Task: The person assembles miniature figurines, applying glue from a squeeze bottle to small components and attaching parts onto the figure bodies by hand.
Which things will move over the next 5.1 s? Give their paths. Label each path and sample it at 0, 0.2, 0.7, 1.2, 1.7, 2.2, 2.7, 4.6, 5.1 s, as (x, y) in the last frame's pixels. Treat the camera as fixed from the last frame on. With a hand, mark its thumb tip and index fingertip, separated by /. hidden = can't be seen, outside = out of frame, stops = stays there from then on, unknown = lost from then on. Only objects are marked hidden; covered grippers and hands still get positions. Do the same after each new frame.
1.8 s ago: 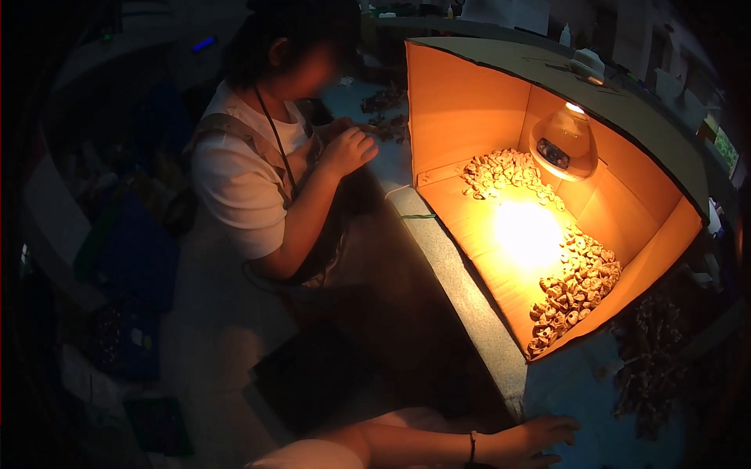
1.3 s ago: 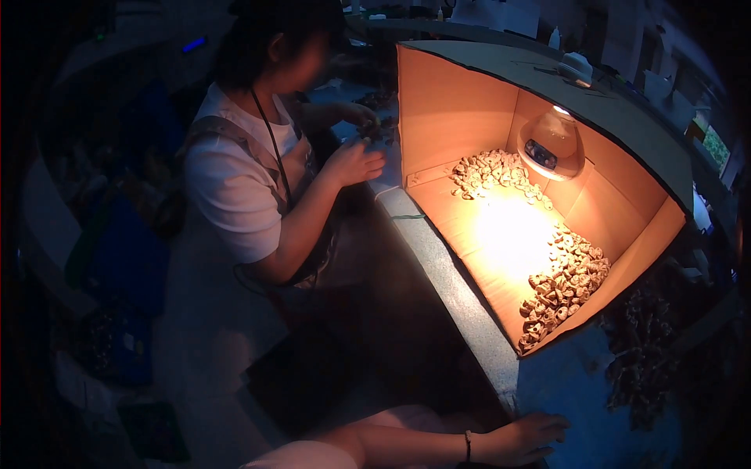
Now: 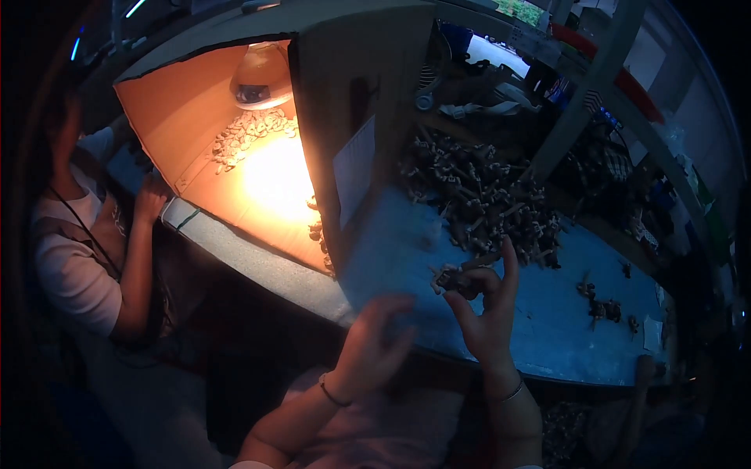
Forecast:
translucent glue squeeze bottle: (429, 237) (429, 237) (443, 241) (448, 265) (498, 274) (509, 290) (519, 371) (501, 401) (502, 400)
miniature figurine with sword: (458, 281) (427, 296) (354, 317) (359, 318) (363, 308) (378, 321) (367, 332) (373, 339) (371, 342)
left hand: (409, 331)/(409, 302) (413, 345)/(399, 297) (361, 321)/(364, 296) (357, 326)/(365, 307) (361, 328)/(353, 306) (372, 340)/(364, 318) (362, 341)/(346, 329) (362, 347)/(345, 337) (366, 352)/(350, 336)
right hand: (447, 293)/(498, 244) (417, 312)/(453, 271) (434, 252)/(453, 227) (447, 273)/(449, 262) (506, 274)/(493, 266) (530, 287)/(508, 293) (507, 397)/(515, 351) (469, 435)/(499, 387) (471, 437)/(507, 382)

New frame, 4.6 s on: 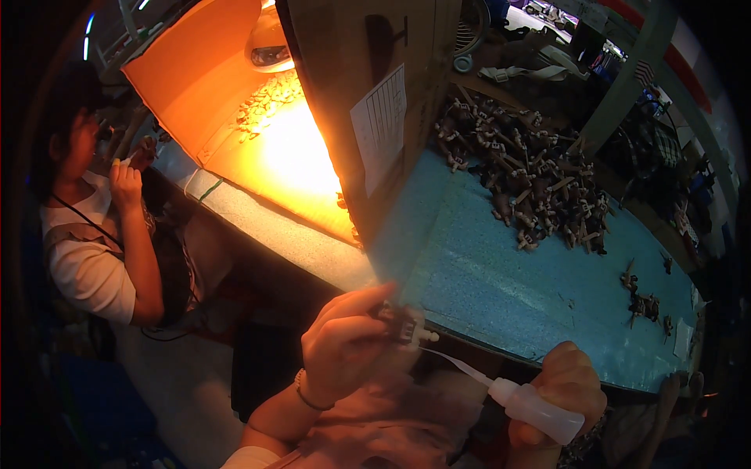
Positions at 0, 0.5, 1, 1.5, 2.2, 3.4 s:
translucent glue squeeze bottle: (539, 412) (539, 413) (540, 403) (547, 405) (538, 405) (454, 200)
miniature figurine with sword: (405, 326) (403, 330) (403, 334) (405, 336) (405, 338) (323, 311)
left hand: (392, 333)/(374, 324) (396, 339)/(379, 323) (398, 351)/(375, 326) (398, 351)/(379, 330) (395, 353)/(375, 332) (326, 326)/(307, 312)
right hand: (498, 450)/(538, 396) (501, 453)/(548, 392) (517, 444)/(553, 381) (527, 443)/(561, 375) (513, 441)/(551, 378) (467, 206)/(483, 190)

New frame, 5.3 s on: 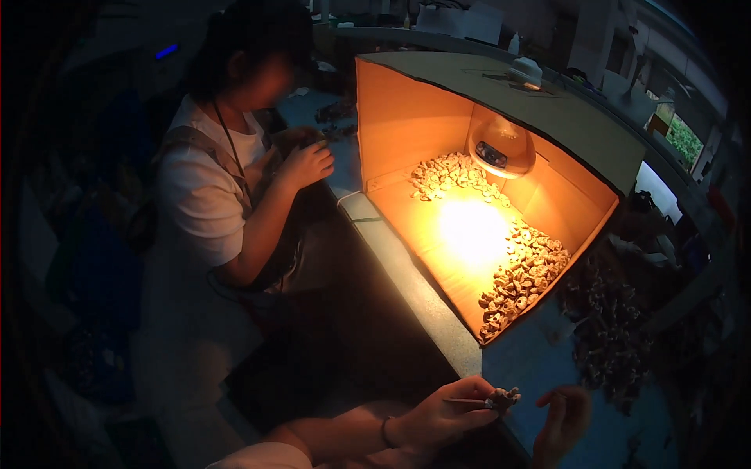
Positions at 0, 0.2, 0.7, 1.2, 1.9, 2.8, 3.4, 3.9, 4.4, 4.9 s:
miniature figurine with sword: (502, 400) (501, 407) (502, 423) (506, 423) (506, 410) (505, 397) (526, 432) stops
small beige figurine part: hidden (537, 397) (518, 413) (518, 414) (513, 401) (512, 386) (534, 415) (540, 409) (536, 411) (530, 411)
left hand: (485, 414)/(496, 398) (487, 424)/(500, 403) (486, 434)/(500, 419) (486, 435)/(500, 421) (500, 423)/(505, 404) (494, 409)/(496, 398) (514, 417)/(534, 405) (518, 456)/(544, 402) (506, 452)/(532, 392) (506, 453)/(521, 406)
right hand: (554, 392)/(556, 386) (548, 395)/(548, 384) (519, 422)/(531, 410) (523, 419)/(530, 416) (509, 430)/(525, 417) (497, 419)/(526, 395) (501, 455)/(540, 413) (496, 445)/(538, 402) (523, 448)/(536, 405) (510, 450)/(532, 410)

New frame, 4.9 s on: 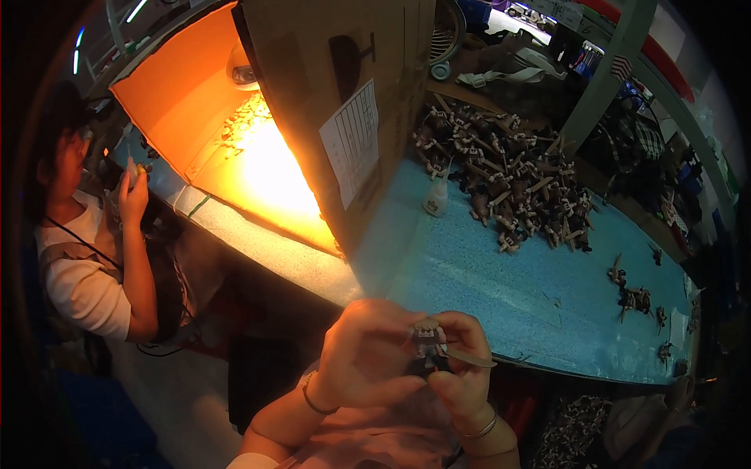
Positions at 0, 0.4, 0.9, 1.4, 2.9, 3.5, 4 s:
miniature figurine with sword: hidden hidden hidden hidden hidden (516, 221) (430, 281)
left hand: (422, 387)/(401, 325) (417, 384)/(396, 322) (416, 383)/(396, 322) (409, 397)/(393, 340) (422, 363)/(430, 317) (421, 330)/(423, 290) (413, 300)/(419, 267)
right hand: (424, 382)/(435, 318) (420, 378)/(435, 318) (418, 375)/(438, 317) (408, 397)/(438, 327) (480, 342)/(476, 320) (508, 239)/(514, 213) (438, 274)/(436, 271)

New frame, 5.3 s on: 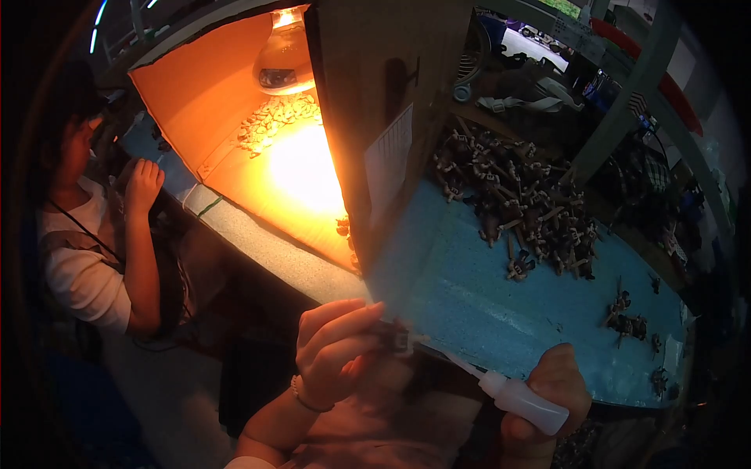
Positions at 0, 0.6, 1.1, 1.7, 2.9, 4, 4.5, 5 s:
translucent glue squeeze bottle: (526, 403) (519, 405) (517, 407) (522, 414) (515, 416) (522, 410) (519, 407) (523, 412)
left hand: (387, 340)/(363, 340) (387, 341)/(366, 339) (390, 342)/(369, 340) (385, 337)/(373, 336) (390, 354)/(368, 330) (384, 354)/(371, 334) (391, 360)/(369, 335) (392, 358)/(368, 334)
right hand: (499, 449)/(539, 387) (487, 444)/(527, 387) (487, 446)/(520, 394) (486, 455)/(512, 409) (490, 456)/(508, 405) (492, 451)/(525, 400) (491, 449)/(507, 396) (488, 454)/(518, 403)

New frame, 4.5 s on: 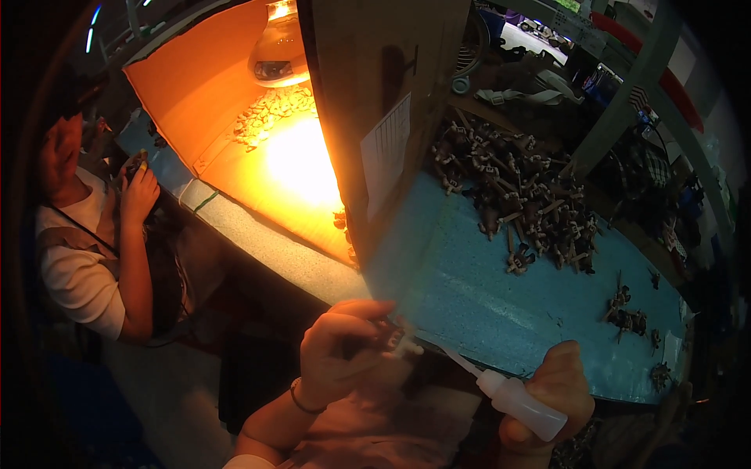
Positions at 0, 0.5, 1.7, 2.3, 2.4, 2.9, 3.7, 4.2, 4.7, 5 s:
translucent glue squeeze bottle: (523, 405) (526, 409) (485, 236) hidden hidden hidden hidden hidden hidden hidden
miniature figurine with sword: (395, 338) (398, 339) (355, 328) (275, 327) (271, 325) (226, 342) (233, 340) (258, 338) (354, 331) (419, 345)
small beige figurine part: hidden hidden hidden hidden hidden hidden hidden (297, 205) (403, 311) (478, 310)
left hand: (391, 356)/(369, 331) (392, 354)/(368, 330) (356, 345)/(340, 331) (286, 341)/(264, 328) (282, 341)/(259, 329) (238, 350)/(215, 341) (245, 349)/(223, 342) (265, 348)/(246, 335) (349, 344)/(336, 331) (414, 364)/(410, 343)
right hand: (494, 448)/(509, 393) (491, 452)/(521, 400) (475, 238)/(484, 228) (405, 275)/(409, 265) (375, 285)/(380, 273) (358, 173)/(370, 165) (348, 164)/(354, 166) (301, 209)/(304, 201) (415, 312)/(409, 297) (478, 318)/(477, 303)

